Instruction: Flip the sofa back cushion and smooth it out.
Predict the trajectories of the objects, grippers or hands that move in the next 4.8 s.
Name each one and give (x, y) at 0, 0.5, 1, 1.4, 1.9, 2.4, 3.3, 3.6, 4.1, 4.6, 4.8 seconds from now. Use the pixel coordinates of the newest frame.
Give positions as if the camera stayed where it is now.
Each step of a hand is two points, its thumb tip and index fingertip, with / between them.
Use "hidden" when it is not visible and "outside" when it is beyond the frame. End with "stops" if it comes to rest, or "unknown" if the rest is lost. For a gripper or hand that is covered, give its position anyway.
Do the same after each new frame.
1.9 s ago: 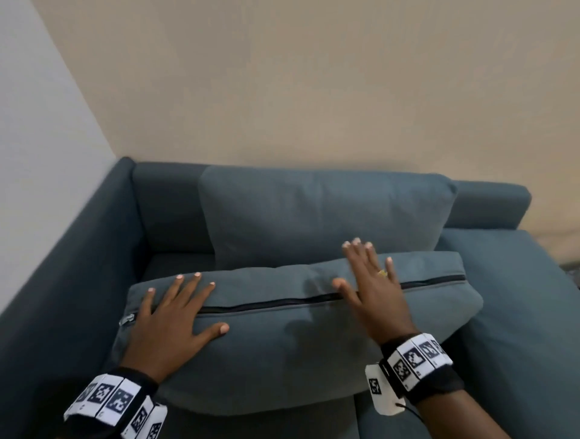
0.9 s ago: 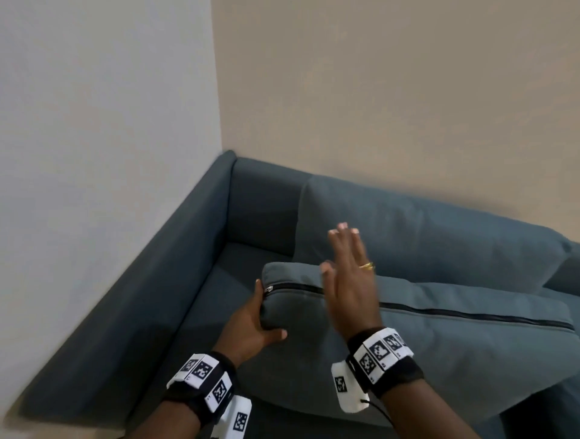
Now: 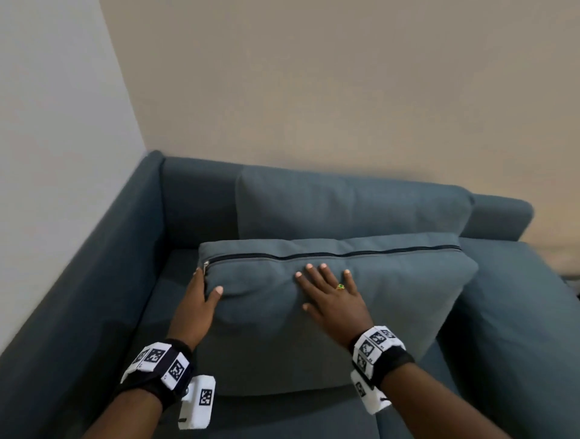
blue-grey zippered sofa back cushion: (326, 310) (318, 305) (340, 310) (353, 352) (331, 385) (331, 373) stops
left hand: (220, 288)/(202, 267) (212, 273)/(203, 259) (201, 298)/(204, 304) (170, 311)/(169, 326) (245, 363)/(230, 337) (241, 315)/(232, 303) (244, 291)/(232, 281) (274, 284)/(261, 270) (313, 311)/(300, 298) (373, 316)/(359, 296) (392, 304)/(377, 283)
right hand: (308, 307)/(300, 275) (452, 261)/(469, 254) (487, 276)/(481, 294) (541, 295)/(535, 322) (417, 342)/(425, 347) (311, 315)/(306, 288) (270, 281)/(270, 268) (298, 281)/(296, 271) (320, 310)/(318, 294) (382, 299)/(376, 291) (405, 287)/(407, 275)

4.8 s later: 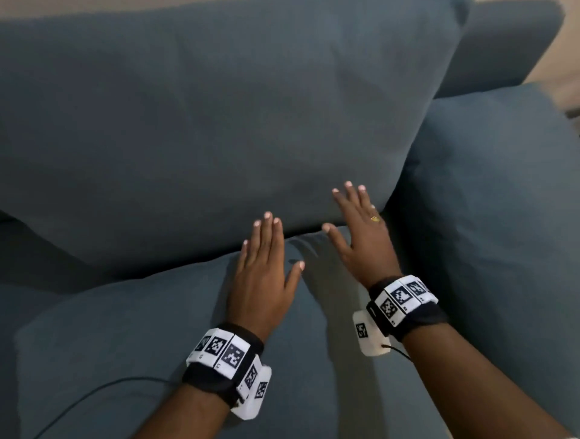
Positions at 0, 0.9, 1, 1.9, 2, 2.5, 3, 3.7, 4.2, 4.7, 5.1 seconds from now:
left hand: (302, 269)/(280, 232) (346, 291)/(334, 250) (327, 312)/(319, 272) (103, 367)/(85, 336) (62, 396)/(55, 361) outside outside (239, 412)/(222, 374) (344, 378)/(332, 337) (400, 381)/(388, 338) (377, 423)/(371, 382)
right hand: (326, 231)/(332, 203) (360, 273)/(372, 238) (336, 291)/(339, 256) (144, 364)/(142, 317) (103, 388)/(108, 336) outside outside/(72, 428) (254, 404)/(252, 358) (356, 349)/(361, 312) (405, 347)/(420, 313) (388, 406)/(400, 367)

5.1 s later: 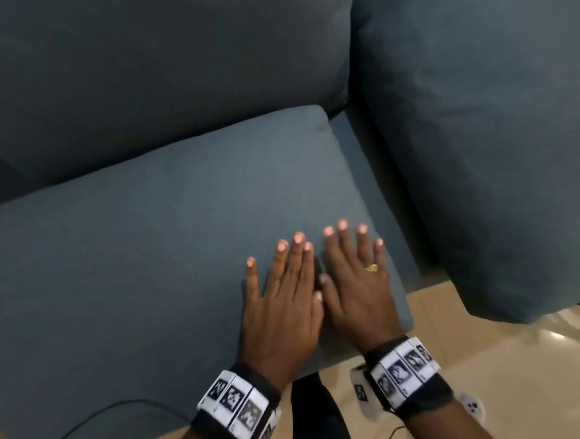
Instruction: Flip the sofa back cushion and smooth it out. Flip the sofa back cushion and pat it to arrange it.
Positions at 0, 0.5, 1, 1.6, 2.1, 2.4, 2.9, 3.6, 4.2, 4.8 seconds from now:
blue-grey zippered sofa back cushion: (186, 276) (186, 276) (186, 276) (186, 276) (186, 276) (186, 276) (186, 276) (186, 276) (205, 267) (183, 283)
left hand: (313, 288)/(302, 245) (187, 348)/(158, 309) (72, 395)/(30, 373) outside (80, 425)/(24, 423) (157, 412)/(98, 397) (264, 381)/(248, 345) (352, 343)/(367, 309) (335, 387)/(350, 360) (148, 417)/(170, 413)
right hand: (325, 270)/(334, 226) (226, 320)/(229, 273) (94, 384)/(80, 341) outside (117, 438)/(66, 437) (163, 412)/(122, 402) (283, 361)/(278, 326) (380, 325)/(402, 291) (365, 349)/(365, 341) (260, 387)/(257, 438)

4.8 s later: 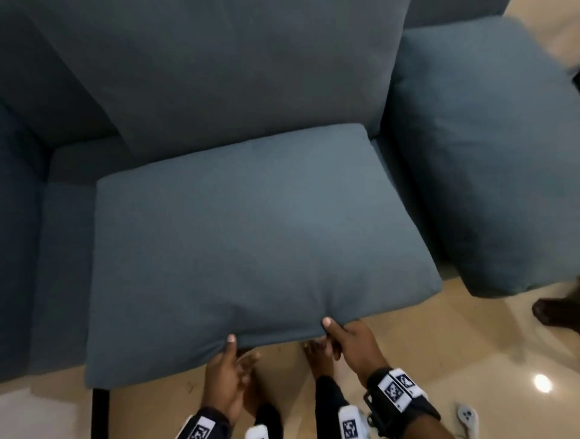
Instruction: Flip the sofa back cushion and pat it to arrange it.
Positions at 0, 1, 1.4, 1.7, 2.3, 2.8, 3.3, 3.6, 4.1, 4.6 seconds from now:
blue-grey zippered sofa back cushion: (254, 249) (214, 208) (251, 197) (254, 182) (247, 176) (228, 190) (215, 206) (197, 207) (199, 198) (181, 210)
left hand: (238, 335)/(248, 339) (127, 84)/(108, 135) outside outside outside outside (174, 93)/(168, 123) (240, 92)/(210, 100) (295, 99)/(254, 84) (198, 103)/(186, 100)
right hand: (325, 319)/(327, 350) (187, 99)/(214, 94) (172, 77)/(211, 88) outside outside outside/(35, 32) (194, 99)/(217, 85) (273, 70)/(290, 59) (412, 50)/(413, 52) outside/(380, 13)

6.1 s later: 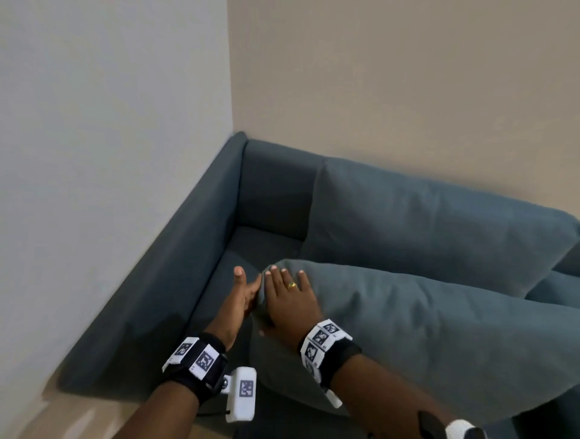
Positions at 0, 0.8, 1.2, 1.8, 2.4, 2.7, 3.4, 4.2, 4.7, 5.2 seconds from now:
blue-grey zippered sofa back cushion: (412, 339) (537, 277) outside outside outside outside outside outside outside outside
left hand: (242, 267)/(270, 274) (489, 245)/(457, 157) (543, 279)/(513, 224) (536, 260)/(470, 194) (549, 249)/(500, 205) (573, 256)/(521, 210) outside outside (560, 238)/(518, 210) (500, 230)/(476, 197)
right hand: (259, 319)/(271, 273) outside outside outside (543, 279)/(528, 226) outside outside outside outside outside

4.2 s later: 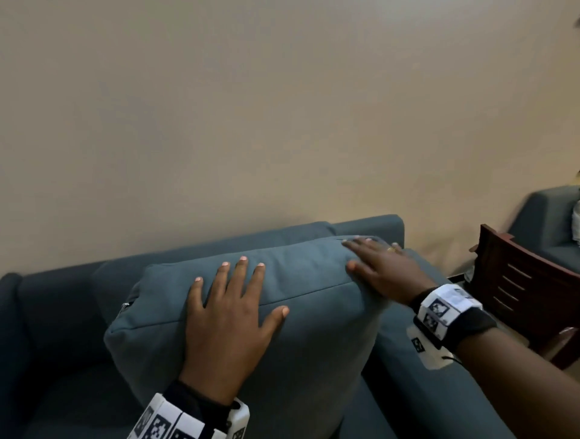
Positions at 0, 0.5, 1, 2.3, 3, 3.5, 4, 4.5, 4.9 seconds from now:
blue-grey zippered sofa back cushion: (263, 348) (234, 341) (206, 349) (214, 342) (248, 337) (242, 342) (216, 391) (210, 388) (220, 368)
left hand: (278, 307)/(253, 273) (150, 288)/(141, 273) (110, 302)/(100, 278) (165, 287)/(153, 267) (198, 305)/(162, 262) (122, 295)/(112, 300) (31, 404)/(15, 383) (239, 376)/(216, 345) (263, 346)/(227, 322)
right hand: (354, 250)/(347, 226) (292, 224)/(295, 195) (198, 218)/(211, 184) (202, 298)/(205, 252) (361, 233)/(378, 221) (345, 219)/(357, 240) (137, 306)/(149, 296) (292, 319)/(296, 301) (352, 311)/(354, 301)

